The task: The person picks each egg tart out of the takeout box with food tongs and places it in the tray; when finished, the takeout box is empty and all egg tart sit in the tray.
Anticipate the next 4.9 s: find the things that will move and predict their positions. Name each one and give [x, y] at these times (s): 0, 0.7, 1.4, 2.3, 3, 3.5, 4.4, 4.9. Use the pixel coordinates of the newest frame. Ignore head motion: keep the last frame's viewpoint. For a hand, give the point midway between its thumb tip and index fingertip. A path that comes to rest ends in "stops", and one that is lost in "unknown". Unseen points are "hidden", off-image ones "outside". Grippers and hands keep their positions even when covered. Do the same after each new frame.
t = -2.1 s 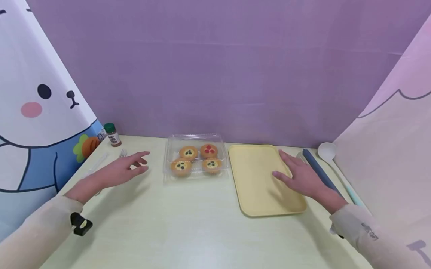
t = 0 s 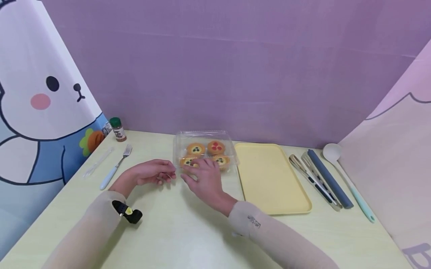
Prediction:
right hand: [180, 172] [175, 170] [175, 169] [176, 154] [177, 142] [178, 138] [175, 125] [174, 120]

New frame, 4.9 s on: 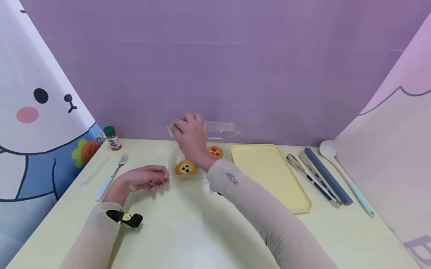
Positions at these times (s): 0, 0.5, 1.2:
right hand: [168, 126] [169, 120] [171, 111]

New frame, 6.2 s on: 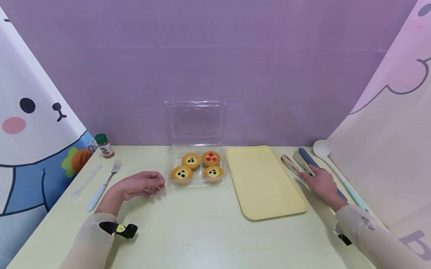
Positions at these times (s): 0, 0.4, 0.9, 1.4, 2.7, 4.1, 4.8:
metal food tongs: [307, 174] [307, 175] [307, 175] [307, 175] [306, 161] [239, 158] [217, 158]
right hand: [303, 168] [302, 170] [304, 173] [303, 175] [302, 161] [235, 158] [214, 159]

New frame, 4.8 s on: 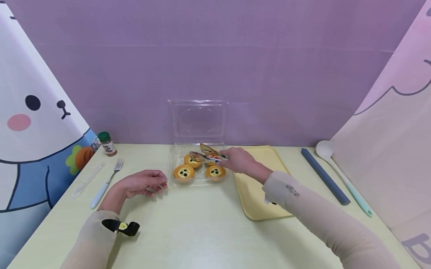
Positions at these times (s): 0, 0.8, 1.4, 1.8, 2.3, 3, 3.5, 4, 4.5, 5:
right hand: [216, 158] [210, 160] [212, 159] [211, 160] [213, 160] [213, 164] [214, 166] [212, 166] [211, 167] [211, 162]

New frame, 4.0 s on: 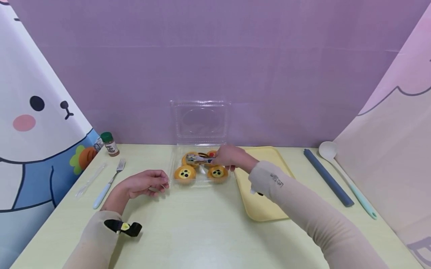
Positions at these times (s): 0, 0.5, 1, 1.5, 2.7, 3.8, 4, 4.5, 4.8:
metal food tongs: [213, 160] [213, 160] [215, 159] [216, 156] [249, 152] [269, 167] stops
egg tart with dark berries: [191, 159] [191, 159] [191, 158] [192, 151] [224, 140] [245, 157] [244, 158] stops
right hand: [214, 167] [213, 168] [213, 163] [216, 159] [251, 156] [271, 170] [270, 171] stops

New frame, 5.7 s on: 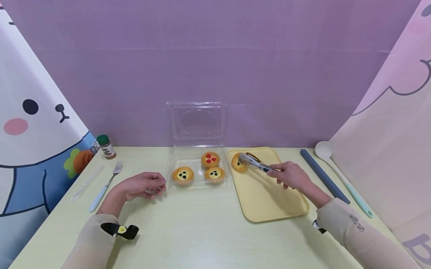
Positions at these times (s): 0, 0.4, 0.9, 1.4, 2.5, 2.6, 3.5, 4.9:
metal food tongs: [265, 167] [269, 165] [270, 165] [270, 165] [269, 163] [269, 162] [259, 156] [234, 159]
right hand: [267, 170] [270, 167] [271, 167] [271, 167] [271, 165] [271, 165] [256, 158] [232, 160]

